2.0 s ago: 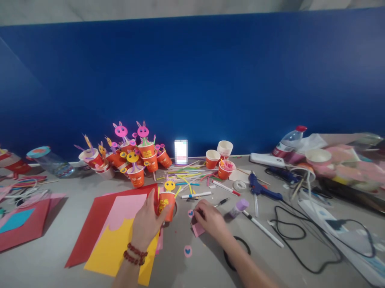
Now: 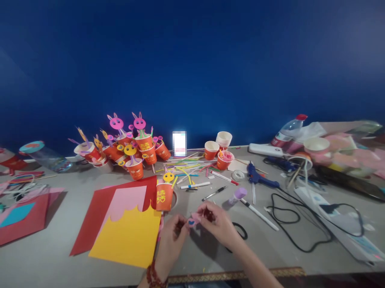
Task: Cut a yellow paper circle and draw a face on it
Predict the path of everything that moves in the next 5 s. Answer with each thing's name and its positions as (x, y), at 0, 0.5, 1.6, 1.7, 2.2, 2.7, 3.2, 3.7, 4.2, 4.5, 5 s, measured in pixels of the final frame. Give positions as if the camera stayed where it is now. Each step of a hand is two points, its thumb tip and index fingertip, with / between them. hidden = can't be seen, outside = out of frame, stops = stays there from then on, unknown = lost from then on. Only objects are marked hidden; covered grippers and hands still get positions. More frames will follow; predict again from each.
pink paper circle with blue heart: (191, 222) hidden (187, 230) (186, 230) (183, 232) (183, 234) (184, 236) stops
pink paper circle with blue heart: (196, 218) hidden (198, 234) (197, 233) (187, 228) (191, 231) (194, 233) (198, 236) stops
left hand: (189, 221)/(189, 228) (190, 231)/(195, 235) (189, 245)/(197, 236) (184, 236)/(189, 229) (181, 233)/(185, 231) (180, 234)/(184, 230) (174, 234)/(179, 237) (181, 243)/(184, 244) (180, 242)/(183, 245) stops
right hand: (195, 217)/(196, 216) (204, 230)/(197, 231) (203, 231)/(199, 235) (202, 232)/(199, 236) (193, 228)/(190, 228) (191, 230)/(187, 227) (192, 225)/(187, 224) (204, 231)/(200, 235) (205, 222)/(201, 225) (198, 189)/(195, 188) (199, 184)/(196, 185)

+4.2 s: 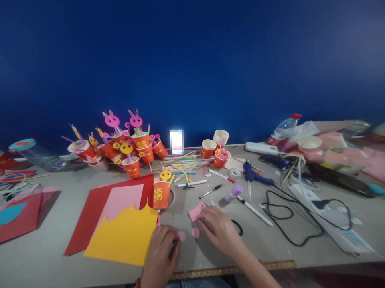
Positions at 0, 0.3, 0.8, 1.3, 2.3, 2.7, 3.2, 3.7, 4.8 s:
red paper cup with yellow bunny face and straw arms: (161, 194) (161, 194) (161, 194) (161, 194) (142, 194) (140, 192) (140, 196) stops
thin roll of double-sided tape: (170, 198) (170, 198) (170, 198) (170, 198) (165, 199) (172, 199) (175, 202) (175, 202) (173, 205)
left hand: (176, 239)/(179, 242) (174, 240)/(179, 244) (174, 240)/(178, 244) (174, 242)/(178, 246) (145, 197)/(131, 181) (161, 206)/(160, 192) (171, 216)/(176, 215) (174, 217)/(179, 217) (173, 215)/(176, 218)
right hand: (201, 219)/(198, 223) (195, 187)/(192, 186) (196, 182)/(193, 183) (198, 211)/(195, 213) (172, 208)/(170, 209) (182, 204)/(180, 204) (184, 211)/(183, 204) (185, 212)/(184, 213) (183, 214)/(181, 217)

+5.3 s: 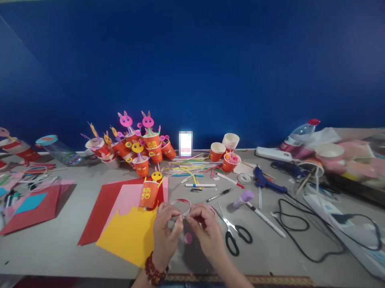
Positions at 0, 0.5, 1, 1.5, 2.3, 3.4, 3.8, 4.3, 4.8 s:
thin roll of double-sided tape: (180, 210) (176, 202) (176, 203) (176, 203) (176, 203) (178, 203) (180, 204) (181, 205) (182, 210)
left hand: (180, 215)/(181, 222) (179, 208)/(181, 209) (195, 248)/(205, 241) (195, 249)/(205, 242) (194, 247)/(204, 238) (177, 212)/(180, 213) (184, 217)/(188, 216) (182, 220)/(187, 217) (182, 216)/(185, 215)
right hand: (190, 216)/(190, 223) (208, 223)/(209, 228) (210, 234)/(206, 227) (209, 233)/(205, 223) (209, 233)/(204, 229) (198, 223)/(193, 217) (193, 214)/(190, 210) (193, 215)/(192, 215) (193, 217)/(191, 222)

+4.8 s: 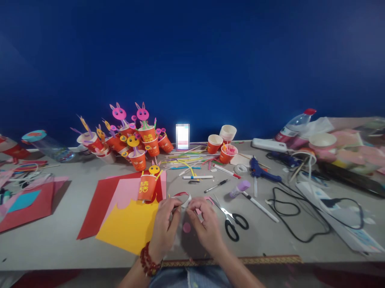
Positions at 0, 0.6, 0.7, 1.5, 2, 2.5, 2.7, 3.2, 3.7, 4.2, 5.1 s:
left hand: (180, 207)/(184, 207) (176, 208)/(180, 206) (176, 216)/(182, 211) (177, 241)/(188, 232) (178, 241)/(189, 230) (177, 242)/(190, 228) (177, 242)/(189, 230) (179, 242)/(186, 232) (187, 227)/(188, 233) (187, 229)/(189, 233) (183, 228)/(185, 232)
right hand: (191, 208)/(189, 213) (195, 224)/(197, 227) (195, 223)/(197, 228) (191, 224)/(192, 228) (191, 223)/(192, 229) (196, 222)/(191, 223) (198, 226)/(188, 221) (194, 229)/(189, 230) (192, 228)/(191, 225) (196, 225)/(197, 223) (195, 228)/(190, 229)

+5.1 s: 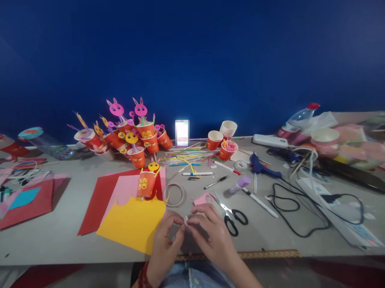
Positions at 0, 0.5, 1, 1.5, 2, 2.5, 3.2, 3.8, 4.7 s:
right hand: (194, 224)/(189, 226) (193, 225)/(188, 229) (204, 211)/(200, 215) (193, 214)/(190, 213) (186, 222)/(187, 219) (189, 229)/(182, 221) (186, 225)/(185, 224) (190, 228)/(183, 221) (187, 227)/(180, 223)

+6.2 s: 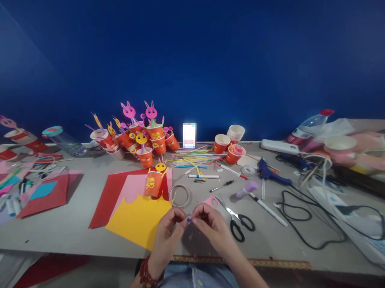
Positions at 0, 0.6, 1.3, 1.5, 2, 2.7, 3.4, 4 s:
red paper cup with yellow bunny face and straw arms: (154, 184) (154, 184) (153, 183) (154, 184) (181, 206) (180, 219) stops
pink paper circle with blue heart: (189, 219) (187, 213) (194, 204) (194, 198) (202, 172) (209, 196) (204, 196) (204, 197)
left hand: (187, 218)/(186, 221) (185, 215)/(185, 215) (156, 185)/(144, 173) (156, 187)/(143, 174) unknown
right hand: (191, 217)/(194, 220) (189, 211)/(192, 217) (197, 207)/(197, 209) (197, 206)/(196, 203) (189, 205)/(200, 175) (214, 194)/(215, 201) (206, 194)/(211, 201) (206, 192)/(211, 200)

